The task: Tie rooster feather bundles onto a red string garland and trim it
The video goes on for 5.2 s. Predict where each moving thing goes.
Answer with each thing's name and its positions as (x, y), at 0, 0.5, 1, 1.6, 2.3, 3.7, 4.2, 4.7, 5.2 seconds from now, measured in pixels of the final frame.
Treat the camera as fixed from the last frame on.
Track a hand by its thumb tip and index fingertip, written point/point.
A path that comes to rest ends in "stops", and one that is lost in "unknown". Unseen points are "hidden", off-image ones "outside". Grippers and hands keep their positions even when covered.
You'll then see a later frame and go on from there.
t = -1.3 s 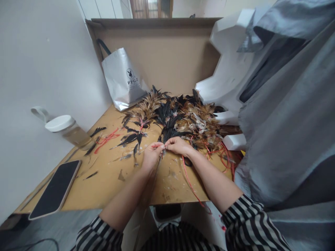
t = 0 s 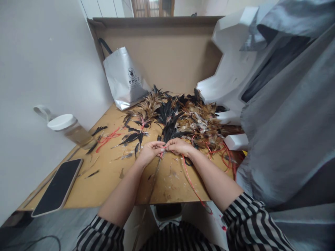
left hand: (166, 150)/(165, 145) (166, 149)/(165, 146) (163, 149)/(162, 147) (162, 146)/(162, 145) (153, 142)/(150, 140) (153, 140)/(148, 139) (153, 140)/(148, 139) (154, 140)/(156, 140) (161, 146)/(161, 149)

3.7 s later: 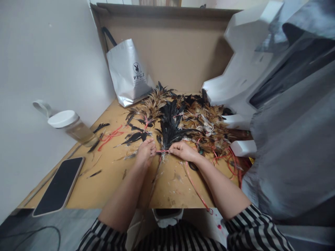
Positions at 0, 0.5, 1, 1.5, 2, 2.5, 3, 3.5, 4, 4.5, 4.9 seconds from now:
black feather bundle on a stick: (167, 135) (168, 135) (171, 133) (173, 134) (171, 131) (169, 132) (163, 131) (168, 128) (169, 126) (174, 124) (176, 125)
long red string: (188, 178) (190, 177) (189, 176) (191, 176) (191, 175) (187, 176) (185, 178) (184, 165) (190, 177) stops
left hand: (158, 142)/(153, 141) (158, 142)/(152, 141) (160, 143)/(161, 142) (166, 148)/(165, 151) (164, 148)/(161, 155) (151, 163)/(152, 165) (148, 169)/(147, 173) (148, 168)/(146, 174) (156, 150)/(160, 154) (173, 144)/(174, 145) (177, 146)/(175, 149)
right hand: (169, 151)/(170, 155) (170, 150)/(171, 154) (169, 149)/(171, 153) (171, 147)/(173, 151) (171, 146)/(172, 149) (169, 146)/(170, 150) (167, 146)/(166, 148) (174, 142)/(172, 143) (175, 141)/(175, 142) (176, 138)/(175, 140) (173, 139)/(176, 144)

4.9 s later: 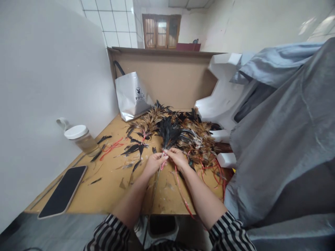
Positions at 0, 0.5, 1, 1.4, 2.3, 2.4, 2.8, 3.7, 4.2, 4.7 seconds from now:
black feather bundle on a stick: (168, 139) (166, 138) (167, 139) (168, 139) (155, 135) stops
left hand: (168, 156)/(167, 159) (162, 156)/(166, 159) (164, 156)/(165, 161) (163, 156)/(166, 160) (151, 150)/(153, 151) stops
right hand: (165, 150)/(168, 155) (166, 151)/(166, 155) (164, 151)/(167, 155) (164, 151)/(168, 156) (174, 152)/(174, 149) (187, 154)/(186, 153) (200, 173)/(202, 173) (192, 152)/(189, 152) (208, 141)/(208, 141) (199, 178)/(194, 167)

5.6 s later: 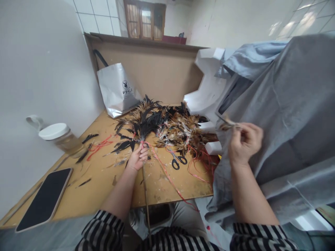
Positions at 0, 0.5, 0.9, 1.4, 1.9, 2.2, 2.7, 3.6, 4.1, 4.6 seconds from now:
black-handled scissors: (176, 159) (176, 159) (176, 159) (176, 159) (176, 159) (176, 159) (192, 149) hidden hidden hidden
bushy brown feather bundle: (184, 134) (184, 133) (183, 130) (182, 129) (180, 129) (173, 132) (180, 131) stops
right hand: (232, 132)/(232, 127) (186, 141)/(190, 143) (185, 137)/(190, 139) (187, 133)/(191, 134) (184, 128)/(187, 129) (173, 138)/(174, 130) (194, 150)/(192, 149) (171, 143)/(169, 141) (171, 145)/(171, 146) (174, 145)/(173, 146)

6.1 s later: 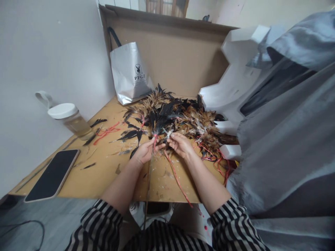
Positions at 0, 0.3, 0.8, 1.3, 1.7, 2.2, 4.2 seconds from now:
black feather bundle on a stick: (158, 124) (158, 125) (158, 124) (153, 121) stops
brown feather bundle with white base: (174, 130) (172, 129) (174, 128) (192, 128) hidden hidden hidden
brown feather bundle: hidden hidden hidden (175, 148) (176, 146) (195, 127) hidden
left hand: (155, 139)/(158, 138) (155, 139)/(157, 137) (155, 139)/(158, 138) (149, 136)/(152, 137) stops
right hand: (170, 135)/(172, 135) (174, 134)/(174, 130) (170, 139)/(166, 135) (196, 134)/(194, 135) (183, 148)/(181, 147) (191, 133)/(191, 133) unknown

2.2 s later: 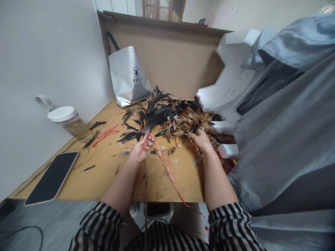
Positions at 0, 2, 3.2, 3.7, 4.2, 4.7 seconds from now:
brown feather bundle: (193, 128) hidden (220, 121) hidden hidden hidden
bushy brown feather bundle: (194, 128) (194, 128) (194, 128) (196, 128) (208, 121) (227, 122)

